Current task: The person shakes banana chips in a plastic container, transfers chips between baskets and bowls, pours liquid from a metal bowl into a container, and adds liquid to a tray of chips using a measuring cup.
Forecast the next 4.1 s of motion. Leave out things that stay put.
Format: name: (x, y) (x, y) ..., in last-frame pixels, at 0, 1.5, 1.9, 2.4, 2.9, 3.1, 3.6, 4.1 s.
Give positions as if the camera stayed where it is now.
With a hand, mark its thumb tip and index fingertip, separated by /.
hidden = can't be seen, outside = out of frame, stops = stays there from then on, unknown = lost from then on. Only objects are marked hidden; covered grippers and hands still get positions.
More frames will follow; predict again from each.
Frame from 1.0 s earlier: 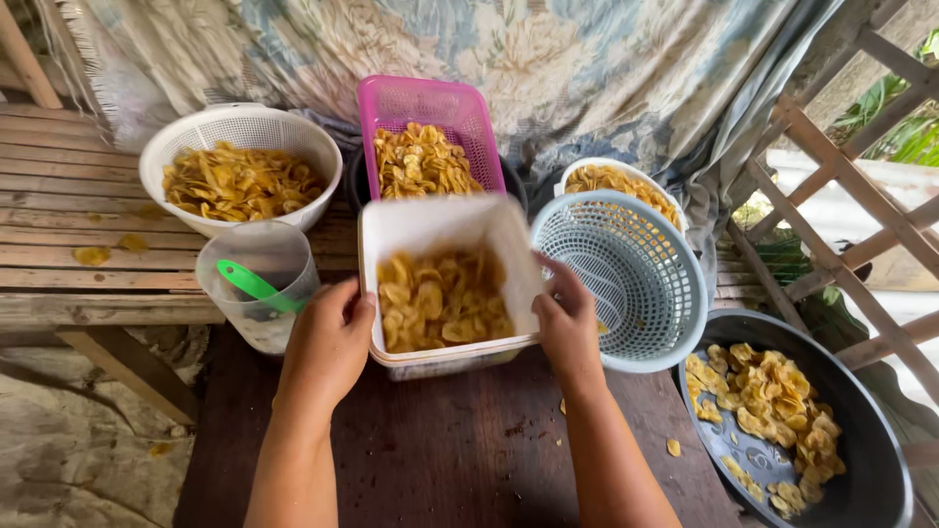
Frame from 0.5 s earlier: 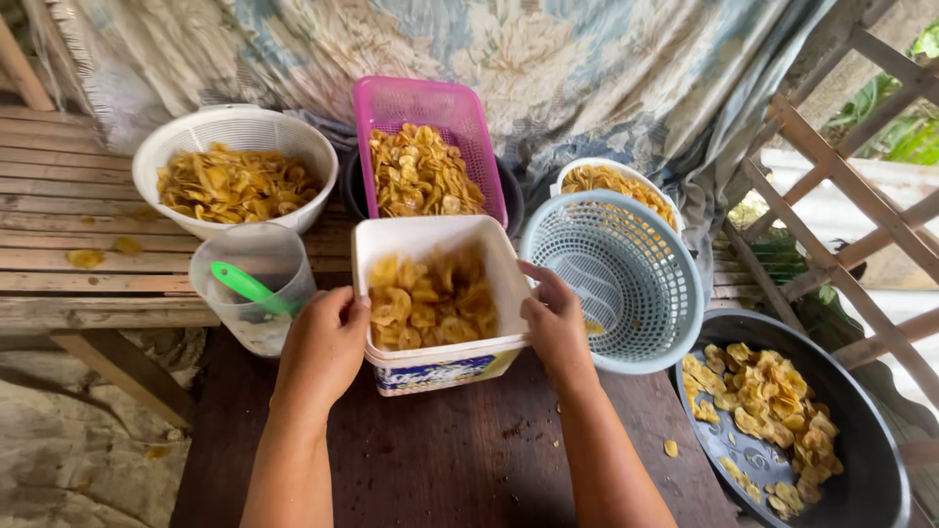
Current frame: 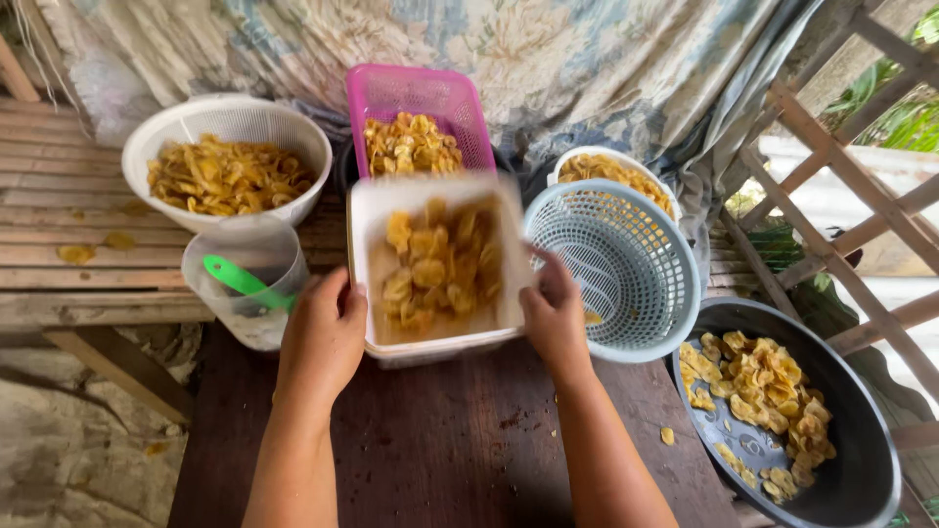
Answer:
white square plastic tub of banana chips: (437, 268) (445, 263) (443, 252) (453, 238) (452, 255) (444, 297) (442, 282) (456, 241)
left hand: (365, 288)/(361, 284) (364, 280)/(356, 270) (365, 283)/(359, 277) (364, 279)/(359, 268) (367, 277)/(362, 263) (369, 284)/(365, 275) (373, 286)/(369, 275) (369, 282)/(359, 259)
right hand: (526, 295)/(527, 247) (534, 291)/(536, 238) (533, 291)/(537, 238) (544, 290)/(556, 235) (540, 295)/(547, 241) (529, 299)/(521, 256) (530, 302)/(525, 257) (546, 293)/(559, 235)

